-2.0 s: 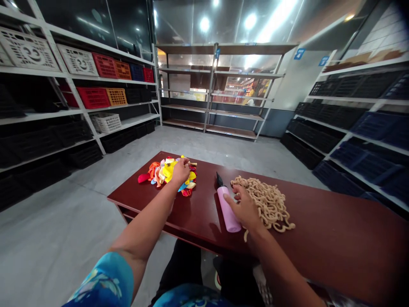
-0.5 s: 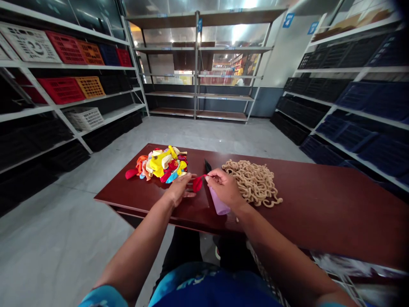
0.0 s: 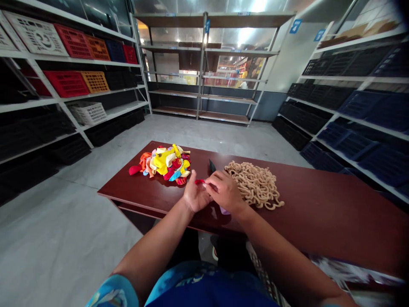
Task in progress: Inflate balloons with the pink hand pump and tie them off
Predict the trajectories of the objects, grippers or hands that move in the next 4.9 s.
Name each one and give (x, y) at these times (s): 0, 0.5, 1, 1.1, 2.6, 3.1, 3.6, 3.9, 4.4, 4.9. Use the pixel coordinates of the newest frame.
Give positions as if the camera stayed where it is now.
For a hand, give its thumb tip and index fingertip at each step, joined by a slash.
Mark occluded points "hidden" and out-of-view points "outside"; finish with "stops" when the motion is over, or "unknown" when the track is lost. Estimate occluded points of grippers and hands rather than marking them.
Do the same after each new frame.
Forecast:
red balloon: (199, 182) (193, 177) (182, 170) (182, 169) hidden hidden (188, 156) (185, 152) (174, 150) (168, 149)
pink hand pump: (220, 194) (219, 188) (225, 207) (226, 208) (219, 205) (216, 199) (222, 202) (219, 198) (227, 207) (223, 205)
left hand: (197, 172)/(212, 179) (195, 164)/(197, 164) (184, 158)/(185, 155) (184, 157)/(185, 155) (192, 162)/(193, 171) (188, 151)/(186, 164) (197, 155)/(193, 167) (198, 152)/(193, 164) (189, 148)/(186, 161) (186, 149)/(184, 162)
right hand: (208, 183)/(205, 185) (217, 200)/(222, 184) (237, 227)/(233, 201) (239, 229)/(234, 204) (228, 223)/(226, 199) (223, 225)/(228, 201) (227, 226)/(232, 201) (225, 224)/(229, 198) (236, 227)/(235, 202) (232, 224)/(231, 200)

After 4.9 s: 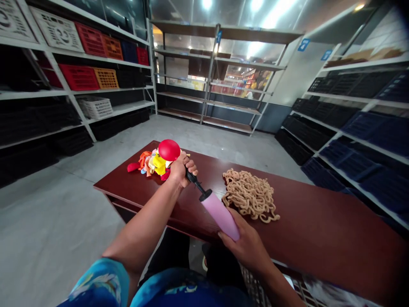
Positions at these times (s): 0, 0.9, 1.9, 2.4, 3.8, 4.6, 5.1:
red balloon: (169, 150) (168, 138) (185, 136) (186, 133) (173, 126) (162, 130) (155, 130)
pink hand pump: (217, 211) (223, 205) (234, 206) (222, 189) (222, 184) (220, 172) (218, 169)
left hand: (186, 151)/(183, 164) (186, 141)/(184, 154) (199, 139)/(197, 152) (203, 141)/(208, 146) (196, 144)/(192, 147) (187, 142)/(184, 145) (182, 142)/(178, 143)
right hand: (225, 233)/(226, 208) (231, 223)/(230, 202) (241, 224)/(241, 206) (225, 204)/(229, 187) (230, 197)/(229, 188) (230, 183)/(230, 176) (229, 180)/(228, 173)

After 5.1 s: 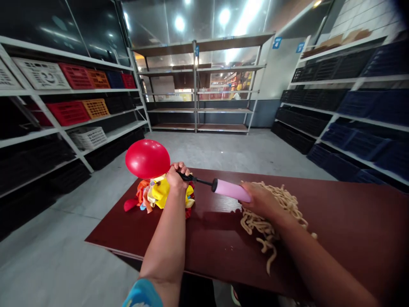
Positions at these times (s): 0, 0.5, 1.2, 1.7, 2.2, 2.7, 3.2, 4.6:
red balloon: (148, 159) (156, 152) (151, 160) (136, 159) (142, 162) (136, 165) (126, 168) (133, 170)
pink hand pump: (227, 188) (220, 184) (227, 190) (239, 192) (220, 192) (231, 194) (228, 192) (223, 191)
left hand: (180, 166)/(177, 168) (189, 164)/(186, 167) (192, 170)/(188, 174) (181, 167)/(176, 172) (185, 172)/(181, 177) (178, 171)/(174, 176) (172, 170)/(169, 176) (182, 173)/(178, 180)
right hand: (243, 199)/(240, 191) (236, 193)/(233, 185) (244, 200)/(241, 191) (256, 203)/(252, 194) (237, 202)/(235, 195) (248, 203)/(244, 194) (244, 201)/(241, 193) (236, 200)/(235, 190)

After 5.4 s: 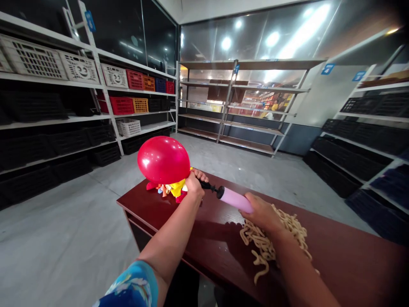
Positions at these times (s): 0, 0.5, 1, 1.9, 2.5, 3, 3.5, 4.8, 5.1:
red balloon: (164, 160) (153, 152) (170, 156) (167, 160) (168, 166) (155, 156) (189, 160) (241, 180) (238, 180)
pink hand pump: (233, 199) (242, 198) (230, 200) (235, 207) (245, 219) (253, 226) (230, 204) hidden hidden
left hand: (199, 170)/(195, 177) (191, 167)/(187, 171) (202, 174)/(198, 180) (198, 176)/(195, 180) (204, 186)/(200, 189) (188, 180)/(184, 181) (208, 193)/(204, 194) (229, 222)/(226, 225) (225, 215)/(226, 220)
right hand: (244, 209)/(244, 201) (256, 211)/(255, 202) (237, 213)/(240, 203) (241, 221)/(244, 208) (213, 209)/(215, 200) (219, 214)/(221, 209) (219, 201)/(227, 198) (219, 204)/(216, 206) (222, 205)/(219, 207)

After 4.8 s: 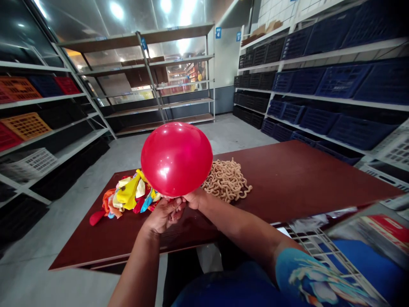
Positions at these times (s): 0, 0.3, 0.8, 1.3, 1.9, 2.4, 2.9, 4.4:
red balloon: (176, 159) (174, 160) (176, 156) (144, 164) (182, 158) (186, 152) (170, 157) (168, 136)
short piece of beige string: hidden hidden hidden hidden (207, 166) (189, 177) (192, 171) (166, 179)
left hand: (180, 200)/(181, 203) (174, 197)/(180, 199) (174, 189)/(174, 193) (162, 185)/(160, 187) (172, 175)/(174, 178) (186, 171)/(189, 175) (181, 176)/(183, 183) (168, 177)/(166, 182)
right hand: (166, 191)/(166, 194) (168, 191)/(168, 193) (172, 190)/(172, 188) (225, 176)/(220, 173) (210, 166)/(207, 166) (191, 177)/(191, 176) (200, 155)/(209, 164) unknown

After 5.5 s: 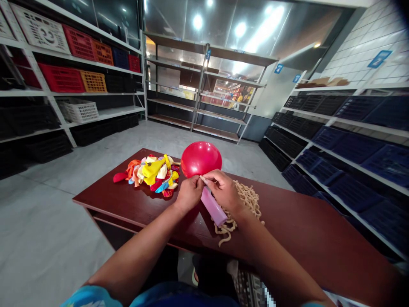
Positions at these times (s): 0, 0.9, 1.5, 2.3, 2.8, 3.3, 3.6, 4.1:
red balloon: (201, 159) (199, 156) (203, 150) (201, 153) (196, 164) (193, 158) (184, 162) (208, 139)
short piece of beige string: (203, 178) (204, 182) (202, 180) (204, 184) (214, 182) (209, 190) (207, 183) (211, 163)
left hand: (202, 179)/(203, 187) (200, 182)/(200, 186) (202, 179)/(204, 186) (204, 181)/(205, 187) (211, 191)/(210, 198) (204, 188)/(207, 192) (204, 192)/(207, 190) (166, 164)/(168, 164)
right hand: (208, 180)/(203, 179) (206, 186)/(207, 187) (207, 182)/(207, 181) (209, 179)/(210, 181) (219, 174)/(217, 178) (204, 182)/(206, 184) (206, 175)/(207, 178) (216, 152)/(217, 156)

